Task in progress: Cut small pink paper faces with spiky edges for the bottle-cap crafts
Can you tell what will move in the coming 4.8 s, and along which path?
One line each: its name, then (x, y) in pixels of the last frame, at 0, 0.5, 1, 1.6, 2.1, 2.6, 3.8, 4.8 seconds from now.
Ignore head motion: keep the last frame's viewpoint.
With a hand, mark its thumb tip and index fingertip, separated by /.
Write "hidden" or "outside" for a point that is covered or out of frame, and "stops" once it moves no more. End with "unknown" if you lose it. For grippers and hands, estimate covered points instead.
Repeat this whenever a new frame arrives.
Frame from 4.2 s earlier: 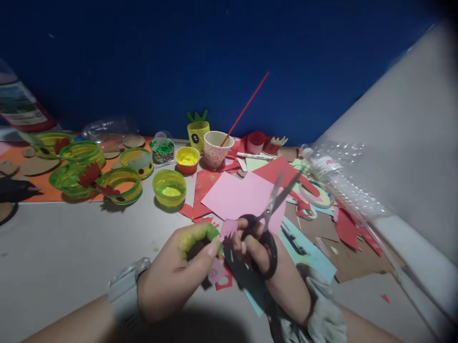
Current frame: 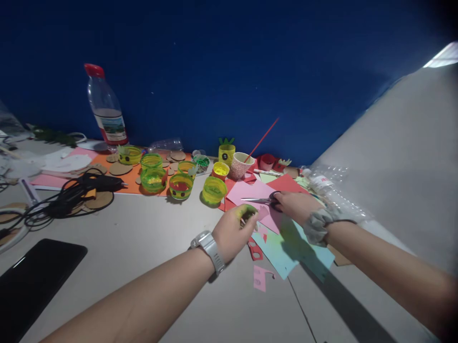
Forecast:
black-handled scissors: (266, 201) (270, 201) (276, 201) stops
small spiky pink paper cutout: (260, 214) (257, 214) (259, 218) (248, 185) (211, 173) (223, 175) (218, 181) (215, 182)
left hand: (258, 215)/(258, 219) (254, 218)/(251, 223) (255, 220)/(252, 224) (254, 216)/(252, 212) (229, 198)/(210, 178) (229, 198)/(211, 182) (252, 211)/(253, 210) (256, 216)/(254, 215)
right hand: (273, 204)/(274, 200) (281, 201)/(281, 203) (263, 212)/(261, 216) (247, 183)/(254, 190) (215, 170)/(220, 174) (223, 170)/(228, 174) (219, 180)/(222, 180) (218, 181)/(220, 183)

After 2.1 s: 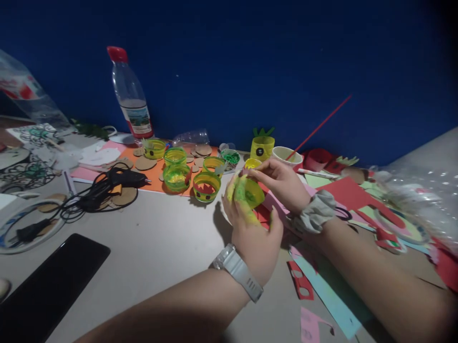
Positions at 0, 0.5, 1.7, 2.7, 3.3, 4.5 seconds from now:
small spiky pink paper cutout: (243, 172) (260, 176) (253, 184) (249, 185) (247, 187) (251, 194)
plain yellow-green plastic bowl: (248, 191) (253, 197) (245, 204) (245, 204) (245, 204) (248, 214)
left hand: (267, 208)/(244, 181) (265, 206)/(242, 183) (304, 232)/(306, 231) (312, 242)/(310, 241) (312, 242)/(312, 240) (252, 209)/(250, 194)
right hand: (248, 170)/(255, 174) (262, 170)/(267, 176) (254, 183)/(257, 183) (252, 183)/(255, 186) (250, 188)/(250, 188) (255, 195)/(254, 200)

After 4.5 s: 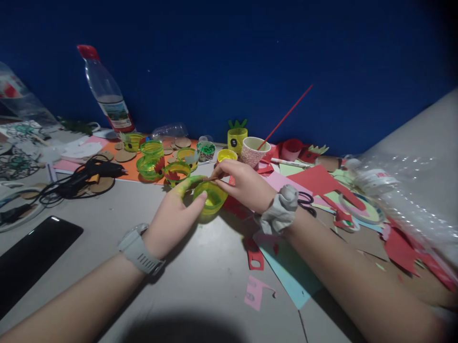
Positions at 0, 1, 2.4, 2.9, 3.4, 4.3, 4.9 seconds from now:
small spiky pink paper cutout: (210, 179) (204, 185) (206, 188) (208, 190) (212, 192) (212, 189) (214, 187)
plain yellow-green plastic bowl: (210, 198) (209, 203) (210, 205) stops
left hand: (208, 192)/(209, 179) (203, 189)/(207, 185) (203, 192)/(207, 188) (207, 194)/(209, 193) (209, 199)/(213, 190) (211, 199)/(214, 189) (203, 192)/(208, 179)
right hand: (215, 181)/(213, 184) (209, 182)/(209, 187) (217, 187)/(213, 191) (220, 186)/(215, 192) (217, 189)/(217, 193) (221, 185)/(218, 191) (218, 199)/(224, 183)

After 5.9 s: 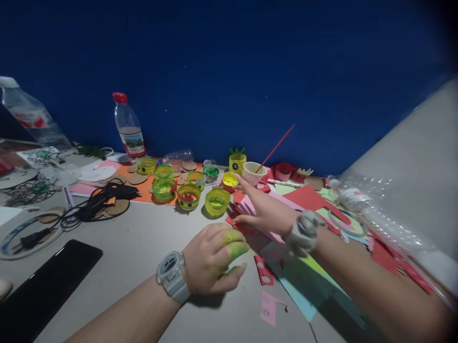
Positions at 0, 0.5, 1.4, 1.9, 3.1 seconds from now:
black-handled scissors: (297, 219) (297, 219) (301, 209) (306, 209) (298, 212)
pink paper scrap with drawn eyes: (269, 308) (269, 308) (269, 308) (269, 308) (273, 260)
large pink paper sheet: (272, 205) (272, 205) (285, 203) (286, 203) (281, 210)
left hand: (241, 265)/(247, 253) (239, 245)/(241, 244) (243, 218)/(246, 226) (235, 209)/(237, 215) (271, 254)/(268, 263)
right hand: (235, 219)/(233, 178) (284, 236)/(282, 224) (309, 223)/(301, 219) (310, 224)/(303, 213) (280, 255)/(288, 269)

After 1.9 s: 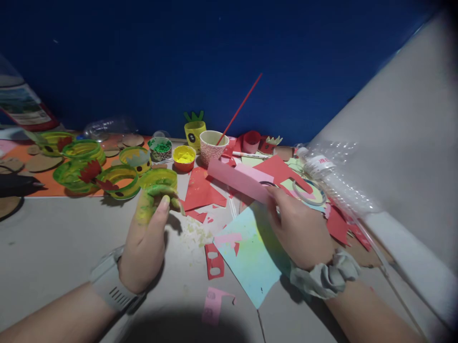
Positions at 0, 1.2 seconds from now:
black-handled scissors: (263, 185) (253, 189)
pink paper scrap with drawn eyes: (213, 305) (226, 246)
large pink paper sheet: (241, 179) (234, 189)
left hand: (167, 195)/(175, 202) (216, 245)/(211, 257)
right hand: (269, 200)/(263, 188) (227, 245)/(236, 259)

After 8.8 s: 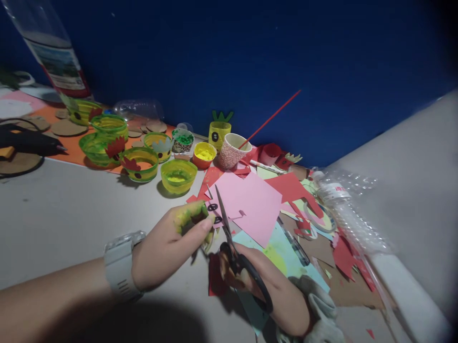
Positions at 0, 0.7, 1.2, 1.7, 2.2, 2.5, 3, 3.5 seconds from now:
left hand: (213, 216)/(209, 235) (213, 210)/(211, 229) (208, 205)/(207, 230) (208, 208)/(209, 231) (209, 208)/(204, 233) stops
right hand: (236, 273)/(223, 286) (223, 264)/(232, 286) (220, 263)/(229, 280) (222, 271)/(228, 284) (219, 269)/(228, 284) (222, 273)/(229, 283) (221, 266)/(227, 282) (218, 264)/(225, 280)

